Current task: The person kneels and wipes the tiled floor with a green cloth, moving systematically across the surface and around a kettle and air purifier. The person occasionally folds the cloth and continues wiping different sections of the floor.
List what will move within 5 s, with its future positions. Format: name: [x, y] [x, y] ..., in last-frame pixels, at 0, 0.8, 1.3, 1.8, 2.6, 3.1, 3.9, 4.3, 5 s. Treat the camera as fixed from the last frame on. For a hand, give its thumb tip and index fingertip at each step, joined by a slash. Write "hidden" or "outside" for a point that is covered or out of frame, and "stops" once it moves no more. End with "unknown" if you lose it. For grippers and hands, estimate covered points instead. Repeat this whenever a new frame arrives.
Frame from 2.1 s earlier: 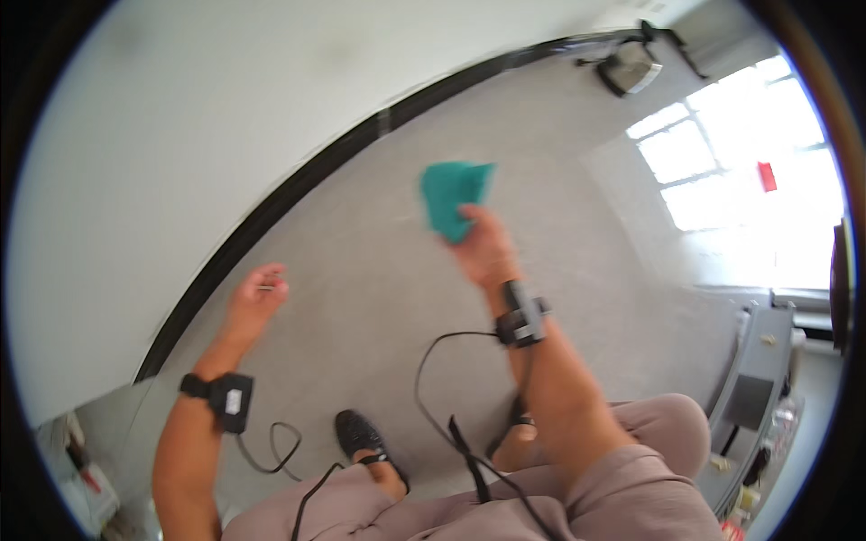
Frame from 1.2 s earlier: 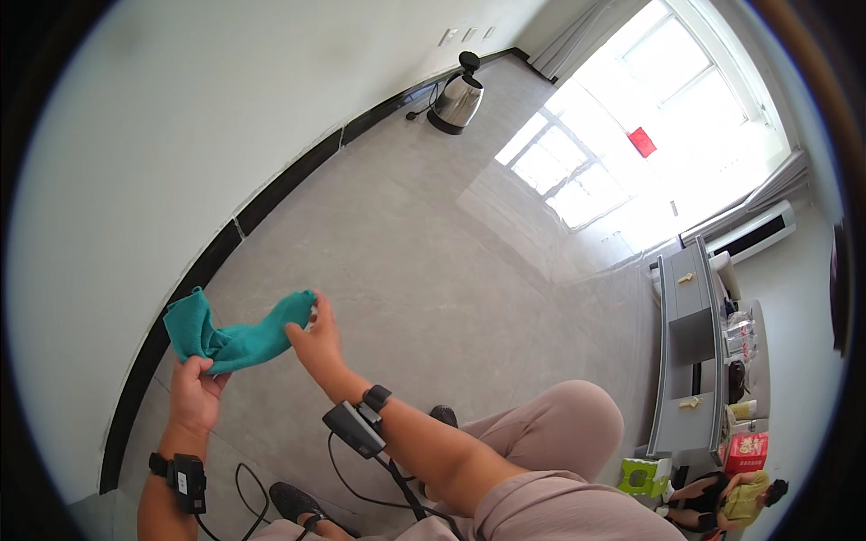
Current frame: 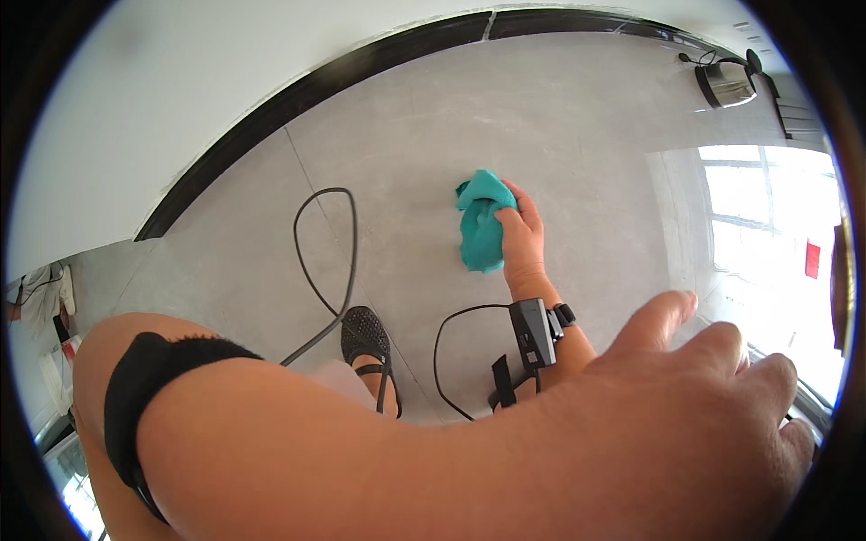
teal green cloth: [483, 220] [368, 226] [502, 131] [382, 86] [302, 264] [649, 260] [362, 134] [646, 145] [528, 75]
left hand: [545, 497]/[613, 440] [298, 215]/[291, 174] [316, 227]/[309, 174] [296, 226]/[302, 192] [277, 197]/[282, 168] [365, 190]/[383, 141] [336, 231]/[338, 168] [467, 196]/[450, 127] [450, 203]/[433, 127]
right hand: [495, 207]/[495, 181] [416, 236]/[389, 226] [478, 170]/[479, 142] [419, 100]/[412, 86] [335, 257]/[332, 246] [621, 255]/[635, 250] [391, 191]/[386, 168] [629, 173]/[633, 169] [554, 96]/[541, 84]

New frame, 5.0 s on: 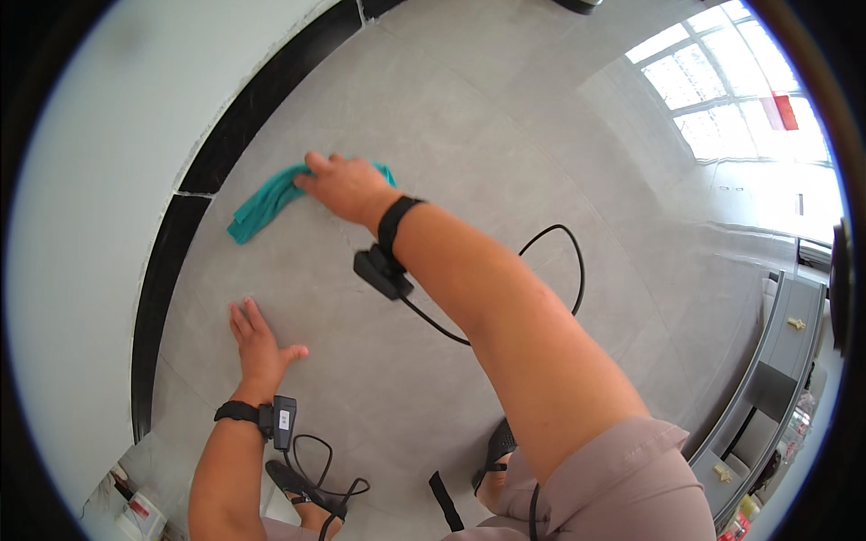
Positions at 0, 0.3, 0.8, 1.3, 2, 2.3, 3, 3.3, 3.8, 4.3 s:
teal green cloth: [281, 191] [581, 80] [643, 199] [585, 189] [454, 239] [445, 136] [476, 186] [472, 185] [504, 217] [516, 236]
left hand: [299, 351]/[244, 298] [301, 354]/[244, 299] [291, 346]/[239, 292] [312, 338]/[267, 287] [328, 350]/[275, 290] [331, 350]/[277, 287] [335, 329]/[277, 270] [333, 291]/[282, 260] [122, 361]/[114, 316] [373, 304]/[347, 252]
right hand: [323, 188]/[307, 181] [570, 128]/[569, 114] [636, 209]/[637, 200] [597, 251]/[591, 228] [515, 255]/[487, 222] [503, 193]/[479, 163] [502, 238]/[488, 202] [505, 232]/[486, 202] [553, 256]/[530, 236] [556, 276]/[538, 243]

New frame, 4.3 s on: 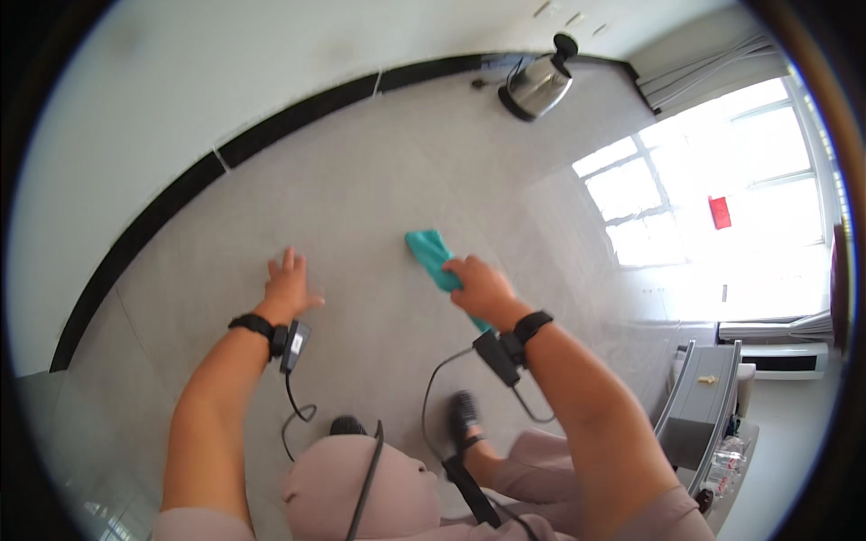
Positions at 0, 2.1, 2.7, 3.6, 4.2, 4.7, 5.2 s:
teal green cloth: [436, 261] [584, 201] [465, 227] [538, 254] [619, 265] [571, 210] [582, 251]
left hand: [316, 306]/[306, 260] [376, 289]/[351, 215] [393, 278]/[384, 228] [471, 245]/[462, 187] [482, 242]/[469, 185] [477, 244]/[465, 186] [456, 242]/[444, 192]
right hand: [461, 292]/[451, 269] [574, 207]/[574, 204] [495, 254]/[478, 236] [564, 284]/[559, 268] [623, 257]/[621, 254] [589, 232]/[575, 222] [606, 256]/[596, 250]

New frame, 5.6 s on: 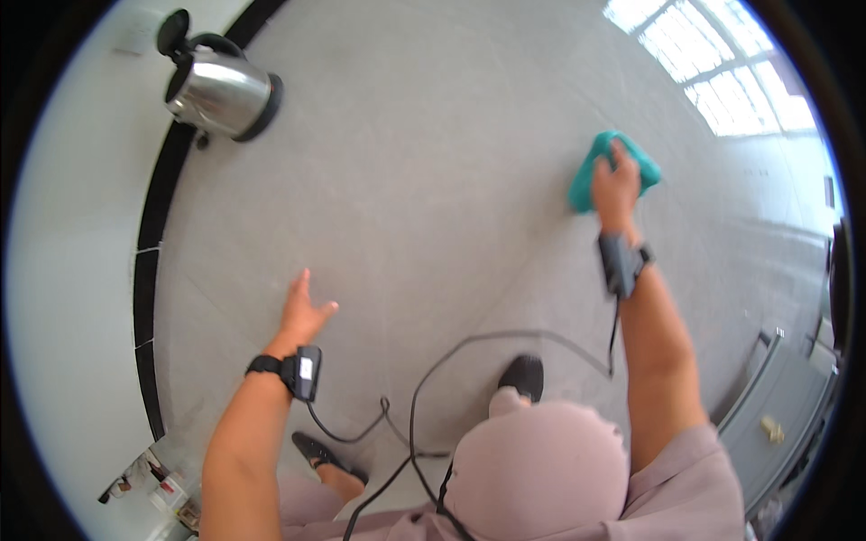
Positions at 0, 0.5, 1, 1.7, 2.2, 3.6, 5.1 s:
teal green cloth: [609, 160] [401, 180] [645, 154] [347, 177] [514, 68] [295, 74] [433, 38]
left hand: [331, 307]/[302, 270] [337, 285]/[326, 255] [318, 225]/[284, 181] [298, 264]/[250, 227] [316, 243]/[254, 226] [348, 133]/[309, 140] [397, 180]/[328, 159]
right hand: [599, 159]/[607, 137] [454, 170]/[437, 158] [640, 157]/[640, 138] [402, 172]/[377, 160] [517, 92]/[501, 55] [343, 95]/[315, 97] [476, 35]/[459, 26]

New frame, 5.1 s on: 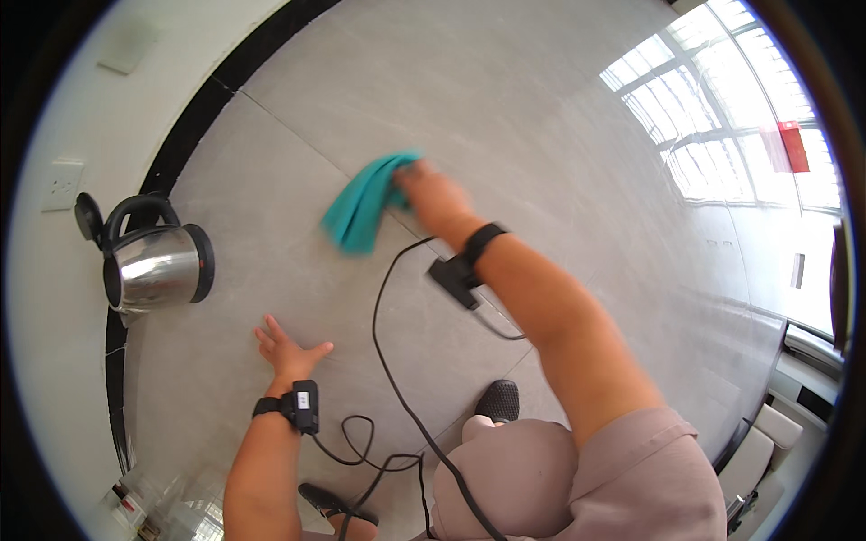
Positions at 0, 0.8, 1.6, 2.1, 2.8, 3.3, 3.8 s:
teal green cloth: [368, 199] [397, 145] [602, 245] [541, 266] [663, 161] [453, 235] [442, 135]
left hand: [325, 348]/[264, 315] [326, 353]/[262, 318] [315, 334]/[267, 292] [352, 306]/[337, 240] [367, 305]/[352, 226] [358, 322]/[338, 249] [373, 319]/[324, 276]
right hand: [417, 198]/[401, 179] [410, 204]/[398, 172] [611, 258]/[622, 228] [574, 319]/[567, 288] [704, 211]/[680, 150] [535, 246]/[502, 244] [484, 118]/[469, 115]

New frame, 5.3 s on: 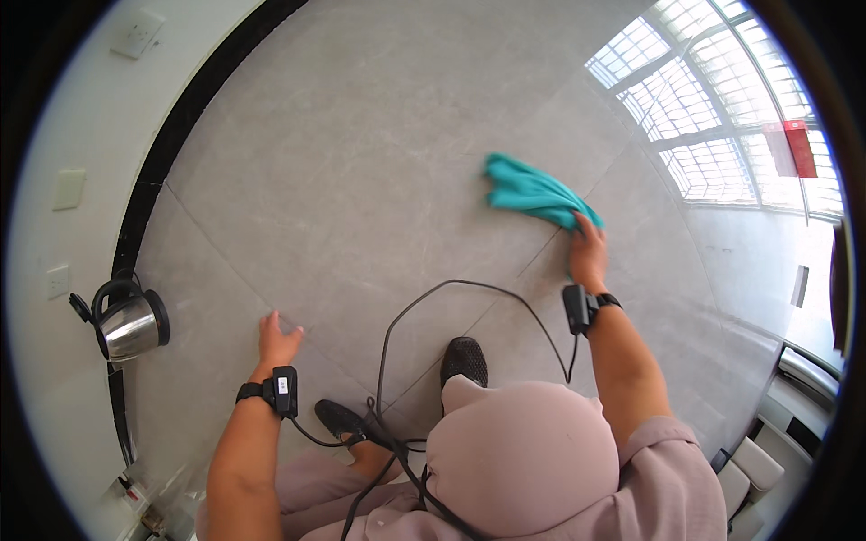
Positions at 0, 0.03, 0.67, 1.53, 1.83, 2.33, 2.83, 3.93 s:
teal green cloth: [541, 193] [579, 205] [541, 86] [199, 230] [247, 226] [198, 231] outside [470, 20]
left hand: [299, 329]/[273, 311] [300, 327]/[274, 309] [258, 248]/[251, 222] [273, 260]/[254, 245] [273, 265]/[246, 259] [276, 270]/[246, 265] [270, 277]/[242, 270] [352, 224]/[313, 188]
right hand: [581, 238]/[578, 218] [597, 248]/[598, 231] [571, 79]/[581, 84] [248, 206]/[223, 210] [299, 209]/[279, 209] [225, 210]/[208, 221] [403, 11]/outside [519, 62]/[507, 44]

